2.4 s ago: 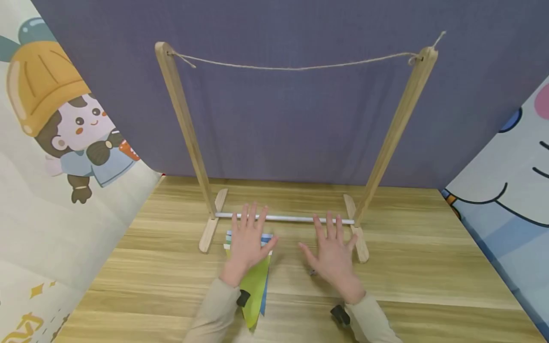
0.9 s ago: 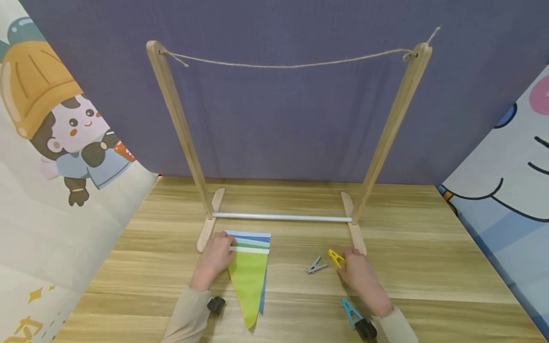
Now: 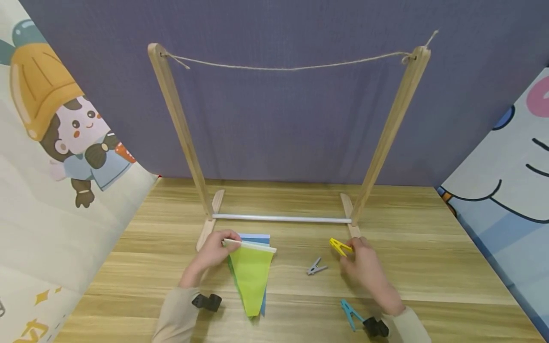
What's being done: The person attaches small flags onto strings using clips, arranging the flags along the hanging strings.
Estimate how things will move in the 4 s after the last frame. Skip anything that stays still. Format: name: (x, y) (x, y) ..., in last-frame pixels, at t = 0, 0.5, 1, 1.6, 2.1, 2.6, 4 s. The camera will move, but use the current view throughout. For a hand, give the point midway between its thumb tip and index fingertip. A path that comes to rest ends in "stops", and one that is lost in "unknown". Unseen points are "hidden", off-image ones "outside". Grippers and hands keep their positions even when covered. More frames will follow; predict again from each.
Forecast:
yellow triangular flag: (252, 272) (264, 259) (277, 235) (298, 214) (315, 196) (332, 180) (366, 120)
yellow clothespin: (341, 247) (344, 229) (347, 219) (360, 199) (369, 180) (384, 157) (405, 93)
left hand: (241, 246) (248, 235) (258, 216) (278, 193) (294, 175) (310, 155) (338, 90)
right hand: (349, 255) (354, 237) (358, 226) (372, 206) (383, 187) (400, 164) (427, 96)

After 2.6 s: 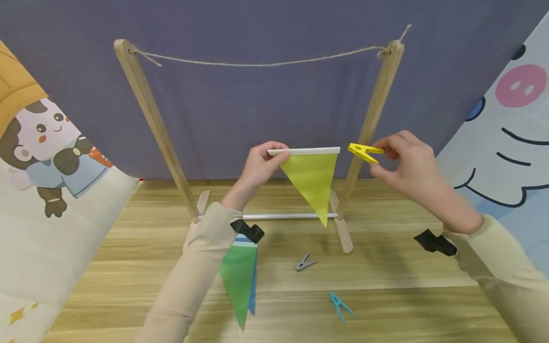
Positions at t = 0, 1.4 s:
yellow triangular flag: (313, 176) (342, 116)
yellow clothespin: (364, 152) (380, 88)
left hand: (292, 152) (316, 86)
right hand: (379, 158) (402, 90)

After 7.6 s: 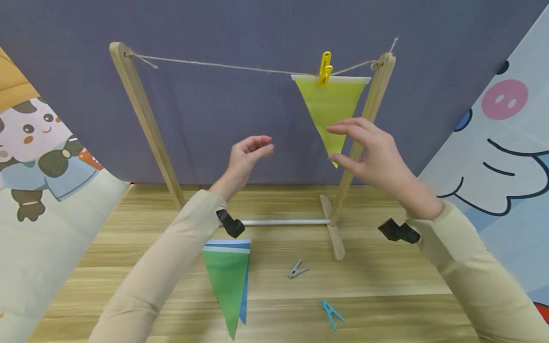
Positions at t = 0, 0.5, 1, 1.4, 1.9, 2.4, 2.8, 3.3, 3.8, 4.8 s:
left hand: (273, 143) (265, 163) (256, 181) (250, 196) (240, 210) (229, 222) (218, 232) (209, 237) (207, 245) (207, 251)
right hand: (334, 143) (328, 173) (324, 200) (319, 216) (313, 234) (304, 249) (302, 253) (301, 258) (301, 264) (300, 272)

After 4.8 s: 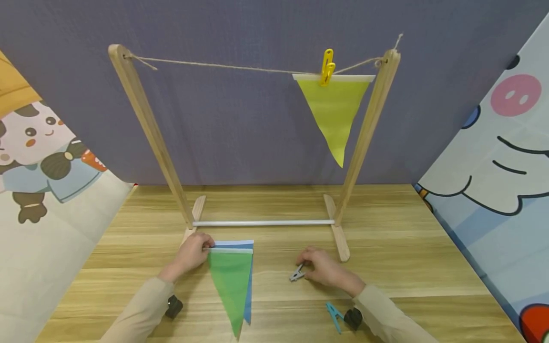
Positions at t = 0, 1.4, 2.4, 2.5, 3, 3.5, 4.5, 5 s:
green triangular flag: (232, 280) (239, 262) (246, 230) (247, 227) (249, 218) (250, 214) (250, 199) (249, 195)
gray clothespin: (298, 273) (298, 243) (304, 227) (304, 225) (306, 217) (308, 210) (305, 197) (303, 189)
left hand: (210, 252) (219, 234) (222, 213) (222, 210) (223, 202) (224, 195) (222, 181) (222, 176)
right hand: (304, 273) (305, 246) (312, 229) (312, 227) (314, 219) (316, 213) (312, 200) (312, 192)

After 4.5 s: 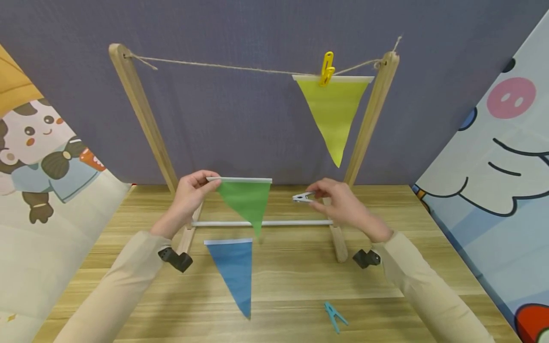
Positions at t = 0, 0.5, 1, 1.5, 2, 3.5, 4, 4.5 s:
green triangular flag: (249, 199) (248, 195) (249, 189) (251, 182) (249, 172) (251, 144) (255, 137) (256, 128)
gray clothespin: (304, 197) (302, 190) (300, 184) (301, 176) (303, 169) (309, 140) (310, 128) (309, 117)
left hand: (221, 181) (221, 176) (221, 169) (222, 159) (218, 150) (217, 117) (220, 108) (223, 99)
right hand: (311, 200) (310, 192) (309, 185) (309, 178) (312, 172) (320, 140) (321, 128) (322, 116)

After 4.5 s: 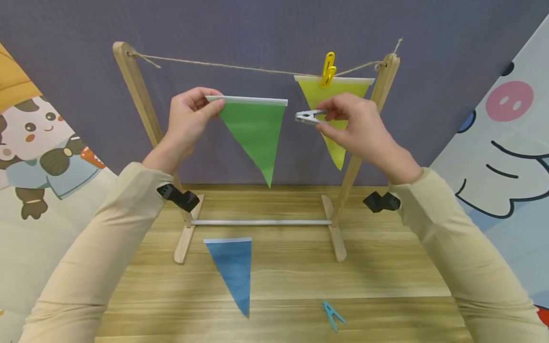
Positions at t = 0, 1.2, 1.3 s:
green triangular flag: (257, 128) (262, 113) (261, 111)
gray clothespin: (311, 117) (296, 94) (292, 91)
left hand: (225, 98) (224, 78) (225, 77)
right hand: (323, 117) (307, 92) (302, 89)

